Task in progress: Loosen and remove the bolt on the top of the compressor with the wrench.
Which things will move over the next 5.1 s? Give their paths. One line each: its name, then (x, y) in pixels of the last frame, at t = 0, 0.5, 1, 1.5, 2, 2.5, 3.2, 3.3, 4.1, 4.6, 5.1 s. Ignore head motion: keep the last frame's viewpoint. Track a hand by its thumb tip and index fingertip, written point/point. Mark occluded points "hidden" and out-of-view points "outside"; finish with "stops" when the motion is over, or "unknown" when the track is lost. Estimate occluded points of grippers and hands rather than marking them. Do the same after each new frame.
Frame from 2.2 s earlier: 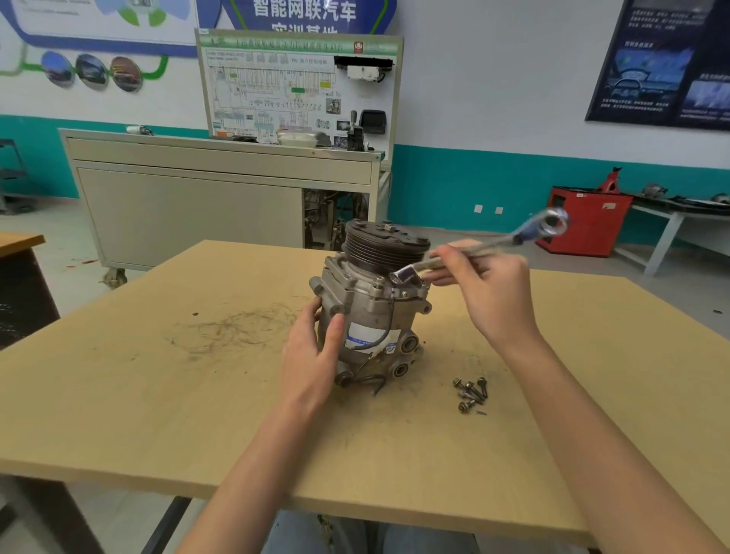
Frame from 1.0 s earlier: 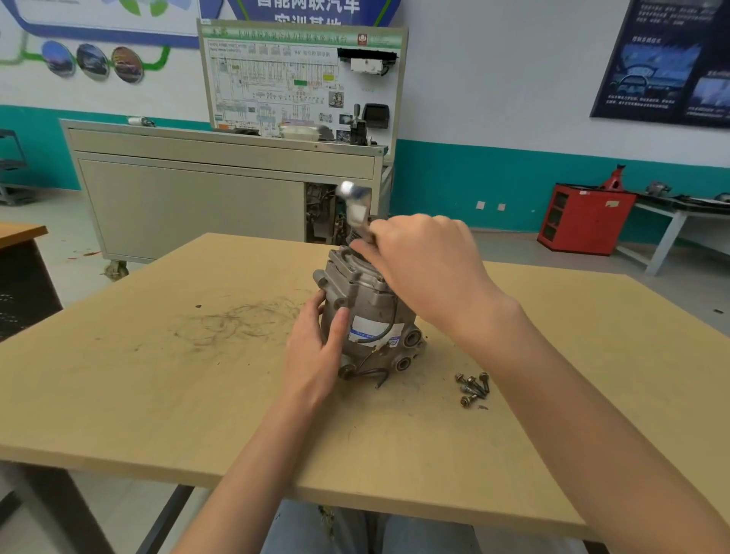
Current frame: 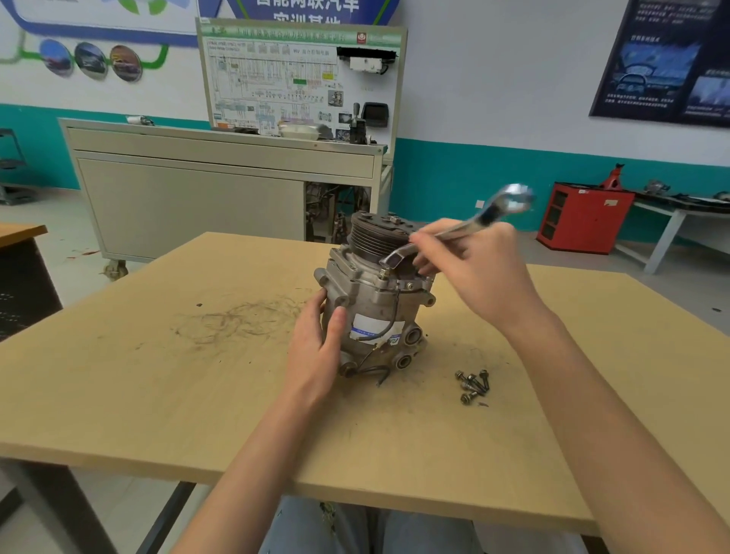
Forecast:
silver offset ring wrench: (456, 231) (429, 285) (479, 226) (339, 276) (449, 260) (389, 227) (469, 235) (503, 205) (432, 225) (502, 324) (504, 352)
metal compressor with pulley: (375, 297) (375, 297) (375, 297) (375, 297) (375, 297) (375, 297) (375, 297) (375, 297) (375, 297) (375, 297) (392, 294)
small steel bolt: (384, 275) (384, 275) (384, 275) (384, 275) (384, 275) (384, 275) (384, 275) (384, 275) (406, 246) (483, 347) (495, 377)
left hand: (339, 305)/(325, 286) (340, 307)/(327, 288) (339, 306)/(327, 287) (342, 304)/(335, 288) (338, 306)/(326, 288) (337, 307)/(326, 289) (338, 306)/(325, 287) (337, 307)/(325, 288) (339, 308)/(326, 288) (376, 293)/(311, 259) (398, 263)/(329, 227)
right hand: (416, 231)/(406, 240) (392, 272)/(388, 272) (450, 218)/(435, 238) (356, 272)/(370, 273) (441, 250)/(423, 253) (364, 240)/(394, 253) (472, 217)/(449, 235) (491, 188)/(472, 213) (405, 226)/(405, 224) (486, 338)/(487, 346) (497, 364)/(503, 372)

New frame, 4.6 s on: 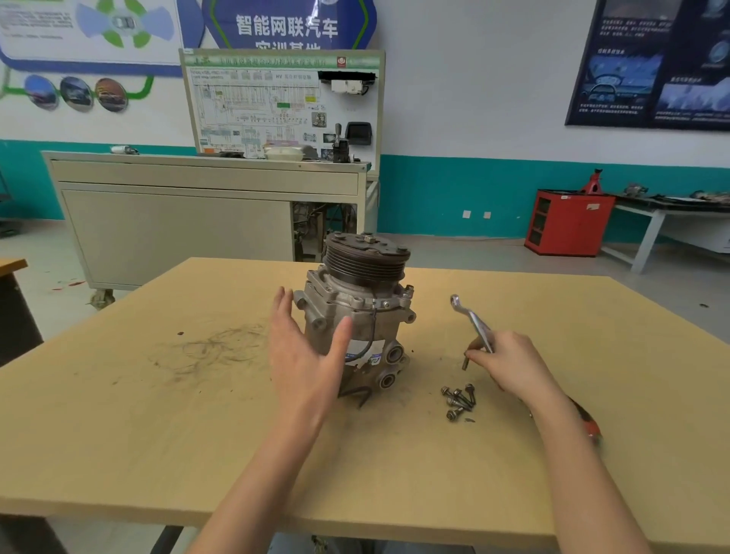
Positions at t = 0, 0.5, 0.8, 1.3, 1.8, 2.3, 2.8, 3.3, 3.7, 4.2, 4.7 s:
silver offset ring wrench: (485, 336) (489, 364) (489, 365) (489, 369) (484, 369) (486, 371) (500, 343) (492, 317) (524, 351) (425, 318) (401, 357)
metal compressor with pulley: (358, 313) (368, 314) (363, 313) (362, 315) (362, 312) (374, 314) (373, 318) (378, 335) (375, 326) (366, 317) (365, 321)
small steel bolt: (467, 361) (481, 390) (481, 393) stops
left hand: (351, 314)/(286, 283) (374, 281)/(304, 249) (363, 283)/(300, 237) (407, 270)/(320, 195) (384, 278)/(323, 191) (386, 290)/(352, 195) (388, 297)/(342, 198) (397, 344)/(353, 220) (404, 316)/(349, 206) (396, 276)/(338, 202) (400, 295)/(328, 211)
right hand: (470, 351)/(471, 359) (483, 377)/(489, 384) (482, 379)/(488, 386) (479, 380)/(482, 384) (477, 380)/(481, 386) (476, 381)/(480, 387) (490, 320)/(481, 340) (490, 310)/(477, 311) (497, 332)/(488, 326) (397, 304)/(402, 295) (383, 333)/(383, 319)

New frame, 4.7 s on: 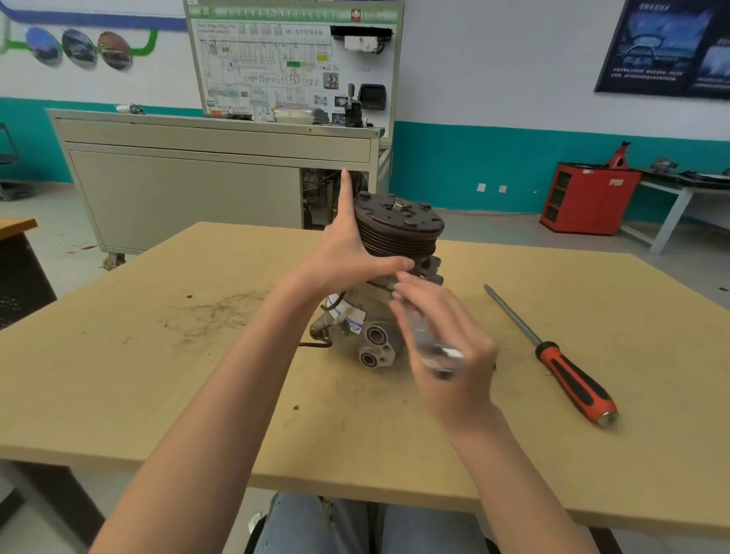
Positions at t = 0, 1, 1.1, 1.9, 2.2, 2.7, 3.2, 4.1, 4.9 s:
silver offset ring wrench: (416, 326) (351, 285) (331, 294) (482, 283) (486, 236) (325, 302) (458, 271) (324, 303) (466, 333)
metal compressor with pulley: (379, 288) (375, 276) (378, 272) (381, 279) stops
left hand: (417, 262)/(341, 171) (343, 250)/(333, 227) (344, 253)/(337, 229) (316, 276)/(334, 274) (321, 297)/(332, 281) (323, 304)/(328, 299) (322, 299)/(333, 285) (322, 294)/(330, 290) (315, 292)/(329, 290)
right hand: (398, 300)/(398, 286) (366, 274)/(374, 279) (356, 276)/(358, 275) (467, 280)/(451, 271) (452, 235)/(440, 240) (360, 275)/(357, 289) (457, 269)/(458, 258) (373, 277)/(355, 282) (419, 300)/(413, 293)

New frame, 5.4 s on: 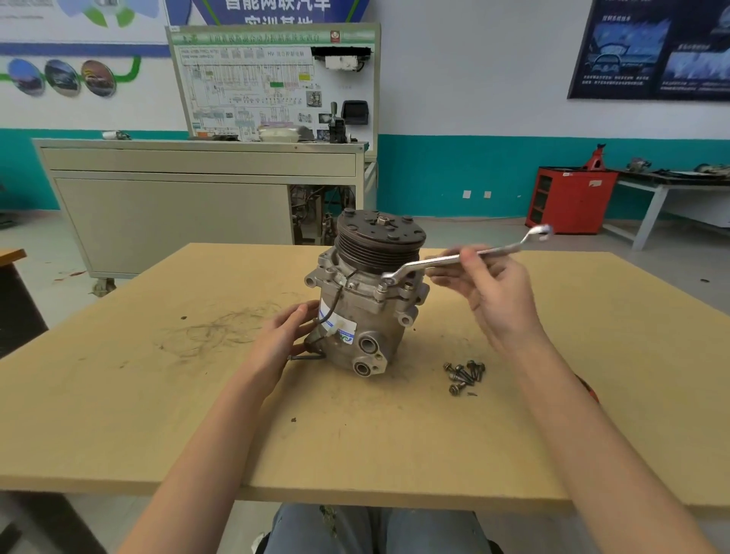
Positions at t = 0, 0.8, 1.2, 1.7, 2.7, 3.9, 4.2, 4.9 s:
silver offset ring wrench: (465, 257) (327, 316) (458, 280) (458, 240) (474, 245) (466, 264) (398, 324) (474, 256)
left hand: (307, 304)/(322, 302) (309, 308)/(323, 304) (301, 302)/(319, 303) (301, 302)/(318, 303) (300, 302)/(319, 308) (284, 294)/(302, 293) (368, 267)/(328, 237) (398, 312)/(333, 262)
right hand: (457, 252)/(442, 254) (359, 287)/(352, 296) (444, 281)/(436, 273) (432, 237)/(421, 245) (459, 238)/(441, 247) (429, 256)/(419, 255) (380, 305)/(384, 292) (468, 237)/(436, 256)

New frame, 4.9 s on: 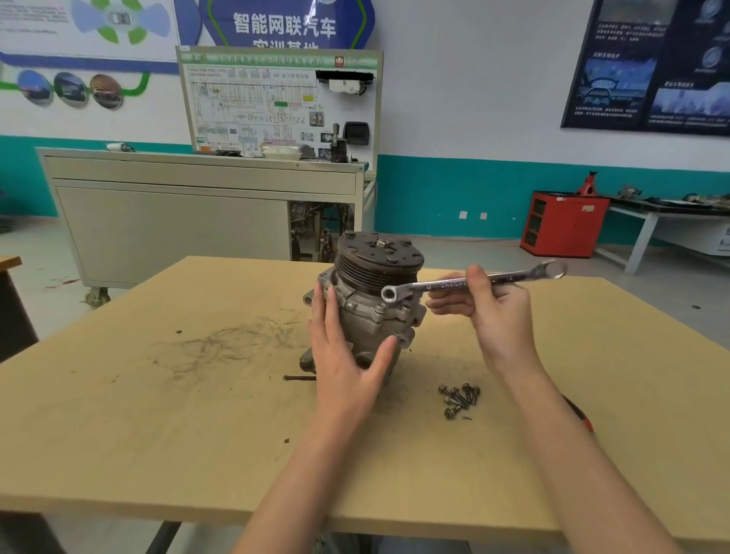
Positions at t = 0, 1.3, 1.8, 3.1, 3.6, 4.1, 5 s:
silver offset ring wrench: (471, 281) (406, 333) (465, 305) (464, 277) (465, 288) (467, 299) (452, 293)
left hand: (395, 334)/(333, 282) (392, 336)/(347, 282) stops
right hand: (465, 262)/(433, 279) (383, 321)/(385, 305) (446, 296)/(426, 297) (458, 260)/(430, 272) unknown

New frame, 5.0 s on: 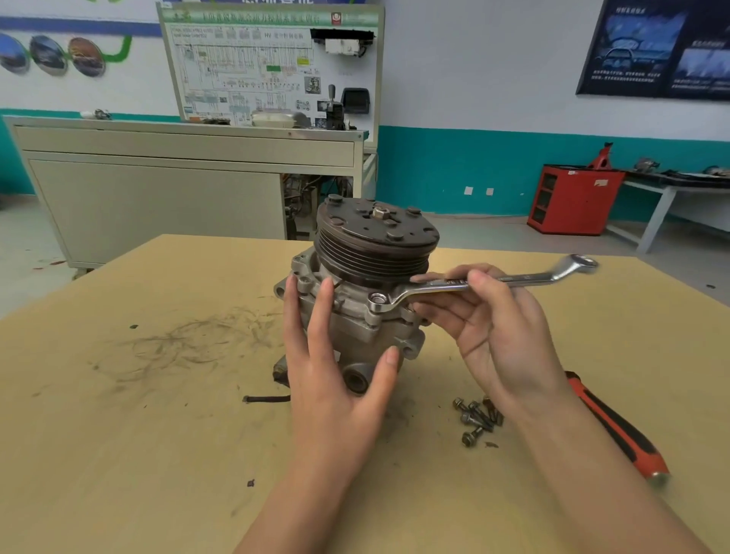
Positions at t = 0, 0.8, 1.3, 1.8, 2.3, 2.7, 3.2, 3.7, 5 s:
silver offset ring wrench: (479, 283) (505, 290) (502, 359) (499, 322) (497, 296) (498, 368) (508, 295) (514, 344) (495, 373)
right hand: (464, 272)/(444, 276) (474, 266)/(443, 277) (440, 313)/(424, 296) unknown

